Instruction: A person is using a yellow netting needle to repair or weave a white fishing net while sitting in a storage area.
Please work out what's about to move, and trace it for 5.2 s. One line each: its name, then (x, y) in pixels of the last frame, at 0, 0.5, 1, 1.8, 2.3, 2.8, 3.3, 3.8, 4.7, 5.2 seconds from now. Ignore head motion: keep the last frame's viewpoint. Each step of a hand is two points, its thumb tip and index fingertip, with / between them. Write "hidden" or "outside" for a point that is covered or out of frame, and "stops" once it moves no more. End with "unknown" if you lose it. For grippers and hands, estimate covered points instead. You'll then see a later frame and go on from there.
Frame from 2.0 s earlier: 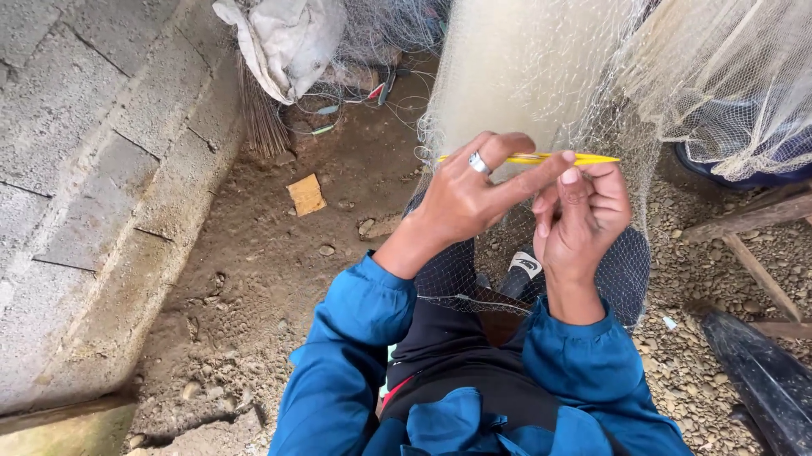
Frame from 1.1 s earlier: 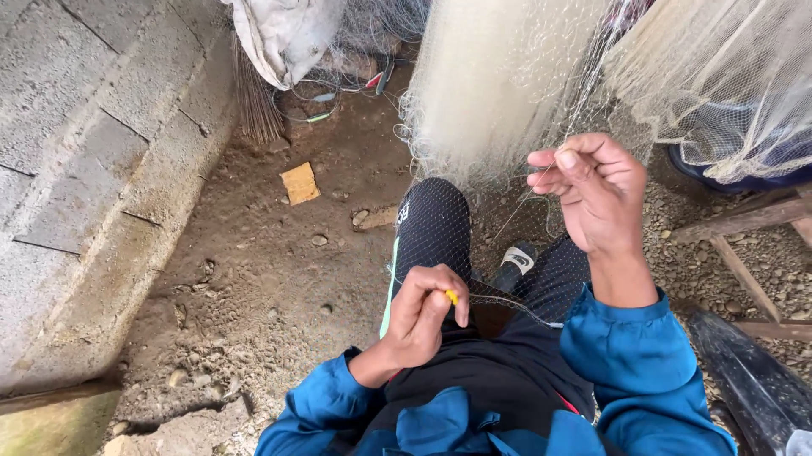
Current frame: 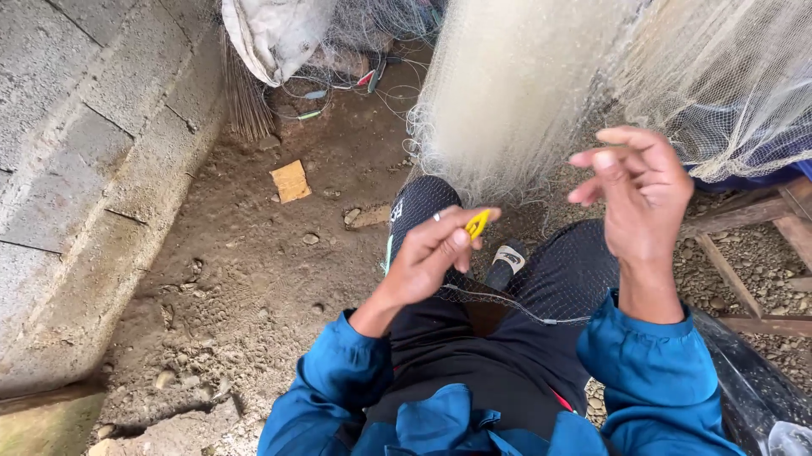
yellow netting needle: (469, 232) (483, 187) (513, 145) (572, 144) (606, 150) (646, 162) (592, 186) (582, 149) (541, 98) (487, 29)
white fishing net: (510, 108) (515, 112) (509, 111) (518, 107) (535, 109) (537, 107) (513, 113) (501, 111) (533, 127) (524, 127)
left hand: (465, 233)/(491, 210) (479, 192)/(507, 169) (513, 154)/(532, 122) (547, 150)/(585, 130) (580, 158)/(612, 139) (653, 164)/(679, 164) (588, 201)/(577, 145) (581, 161)/(574, 111) unknown
right hand: (600, 153)/(601, 137) (571, 114)/(607, 86) (666, 110)/(673, 116) (679, 122)/(722, 107) (676, 126)/(721, 112) (662, 141)/(687, 110) (659, 120)/(689, 98) (659, 121)/(693, 96) (656, 116)/(697, 96) (643, 111)/(679, 93)

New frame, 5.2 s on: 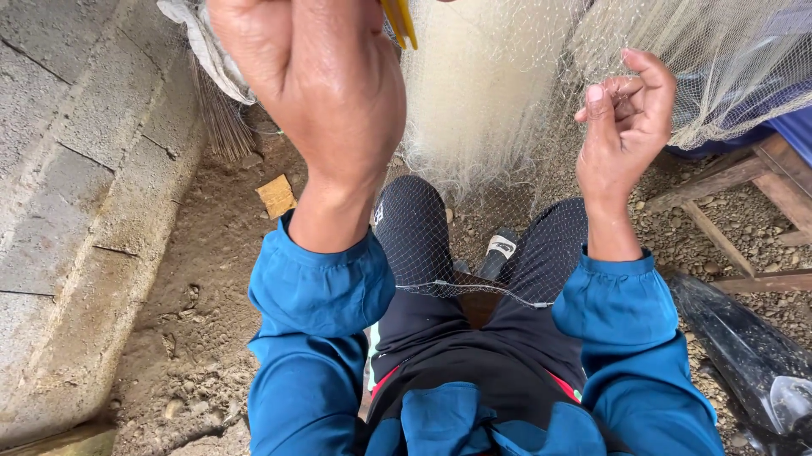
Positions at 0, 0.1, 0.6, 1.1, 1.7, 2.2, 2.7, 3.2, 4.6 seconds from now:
yellow netting needle: (396, 13) (381, 14) (309, 20) (226, 44) (157, 67) outside outside (92, 358) (194, 238)
white fishing net: (485, 111) (483, 112) (469, 109) (448, 108) (444, 108) (451, 106) (444, 107) (434, 106) (451, 108)
left hand: outside/(359, 14) outside/(331, 25) outside (110, 29)/(69, 23) (66, 85)/(28, 59) (84, 167)/(56, 134) (28, 215)/(68, 189) (165, 313)/(148, 319) (209, 243)/(201, 231)
right hand: (596, 81)/(628, 60) (595, 82)/(628, 61) (580, 87)/(605, 67) (528, 131)/(544, 113) (522, 112)/(524, 119) (507, 104)/(509, 108) (515, 111)/(515, 116) (516, 111)/(514, 108) (537, 131)/(535, 130)

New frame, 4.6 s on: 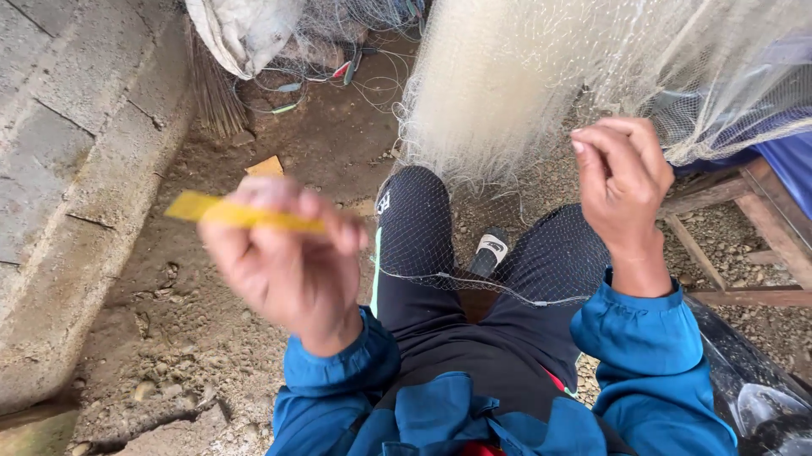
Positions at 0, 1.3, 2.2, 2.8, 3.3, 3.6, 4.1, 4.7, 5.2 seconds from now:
yellow netting needle: (254, 215) (580, 238) (500, 248) (518, 264) (538, 289) (550, 307) (452, 291) (526, 194) (551, 165)
white fishing net: (495, 104) (508, 99) (518, 106) (525, 108) (512, 105) (508, 103) (512, 104) (525, 100) (536, 102)
left hand: (269, 223)/(261, 208) (581, 232)/(603, 223) (496, 238)/(522, 240) (517, 260)/(537, 269) (539, 284)/(557, 295) (550, 305)/(569, 314) (455, 307)/(467, 316) (509, 195)/(544, 179) (536, 169)/(568, 164)
right hand: (582, 135)/(579, 133) (612, 139)/(599, 143) (619, 120)/(611, 123) (619, 149)/(614, 141) (604, 142)/(605, 137) (609, 144)/(607, 138) (621, 146)/(623, 145) (626, 159)/(636, 157) (618, 169)/(621, 161)

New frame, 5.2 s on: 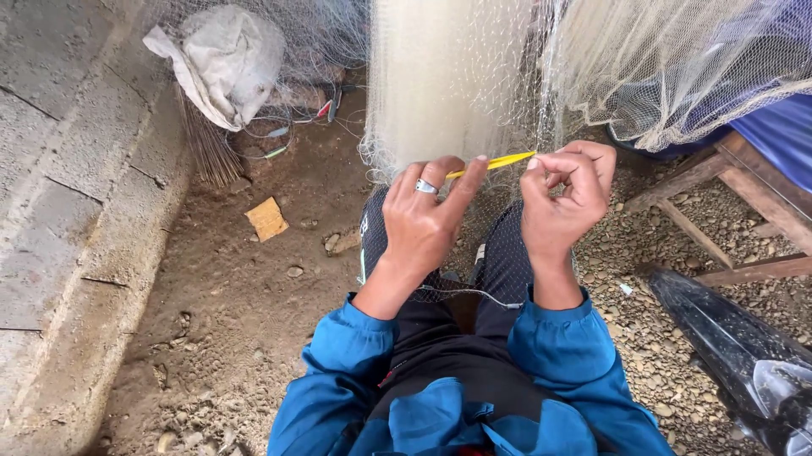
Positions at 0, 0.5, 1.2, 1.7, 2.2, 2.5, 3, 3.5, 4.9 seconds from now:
yellow netting needle: (469, 168) (546, 151) (483, 149) (482, 150) (532, 276) (527, 334) (548, 350) (572, 369) (396, 401)
left hand: (458, 174)/(483, 165) (513, 167)/(549, 152) (497, 146)/(524, 143) (506, 150)/(504, 149) (559, 299)/(554, 315) (557, 352)/(558, 364) (579, 380)/(581, 389) (605, 403)/(612, 415) (393, 407)/(425, 400)
right hand: (541, 163)/(539, 155) (534, 167)/(531, 160) (533, 154)/(546, 148) (539, 156)/(544, 149) (535, 156)/(534, 156) (534, 161)/(536, 154) (519, 166)/(522, 162) (527, 160)/(528, 164) (540, 136)/(552, 132)

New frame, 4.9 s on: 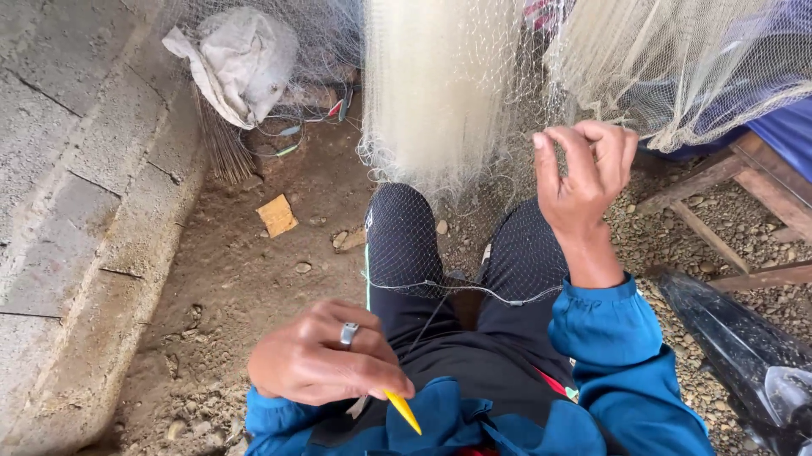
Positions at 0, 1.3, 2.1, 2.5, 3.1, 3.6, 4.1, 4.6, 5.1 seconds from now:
yellow netting needle: (384, 386) (481, 83) (501, 126) (498, 129) (539, 291) (456, 283) (462, 286) (391, 170) (473, 69)
white fishing net: (454, 114) (488, 126) (491, 62) (489, 64) (475, 80) (454, 86) (465, 95) stops
left hand: (380, 391)/(414, 387) (514, 92)/(526, 101) (517, 160)/(526, 168) (530, 156)/(537, 177) (549, 328)/(549, 329) (452, 287)/(464, 273) (484, 292)/(499, 260) (385, 176)/(403, 150) (511, 78)/(516, 82)
right hand: (539, 132)/(552, 129) (547, 152)/(530, 147) (538, 130)/(522, 149) (535, 129)/(514, 148) (533, 125)/(516, 135) (536, 141)/(519, 141) (532, 149)/(532, 147) (560, 119)/(552, 113) (549, 115)/(555, 113)

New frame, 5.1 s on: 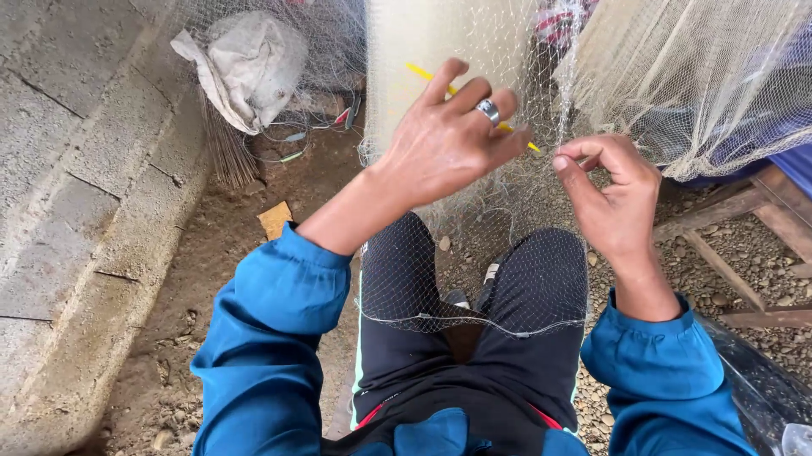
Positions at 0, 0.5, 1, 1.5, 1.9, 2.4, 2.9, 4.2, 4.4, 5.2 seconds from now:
yellow netting needle: (473, 108) (509, 132) (534, 203) (543, 274) (452, 361) (330, 363) (328, 330) (377, 449) (381, 455) (345, 238)
white fishing net: (464, 127) (477, 121) (484, 127) (479, 131) (470, 132) (454, 130) (448, 141) (445, 154) (446, 155) (433, 140)
left hand: (515, 119)/(520, 124) (541, 142)/(569, 154) (552, 242)/(559, 253) (558, 347)/(559, 347) (444, 407)/(453, 404) (319, 377)/(316, 384) (321, 342)/(316, 333) outside outside (358, 243)/(369, 235)
right hand: (556, 157)/(562, 155) (558, 163)/(564, 162) (542, 174)/(543, 179) (538, 183)/(539, 188) (542, 157)/(541, 160) (532, 151)/(530, 147) (505, 206)/(500, 194) (479, 173)/(482, 168) (486, 180)/(486, 175) (481, 183)/(479, 179)

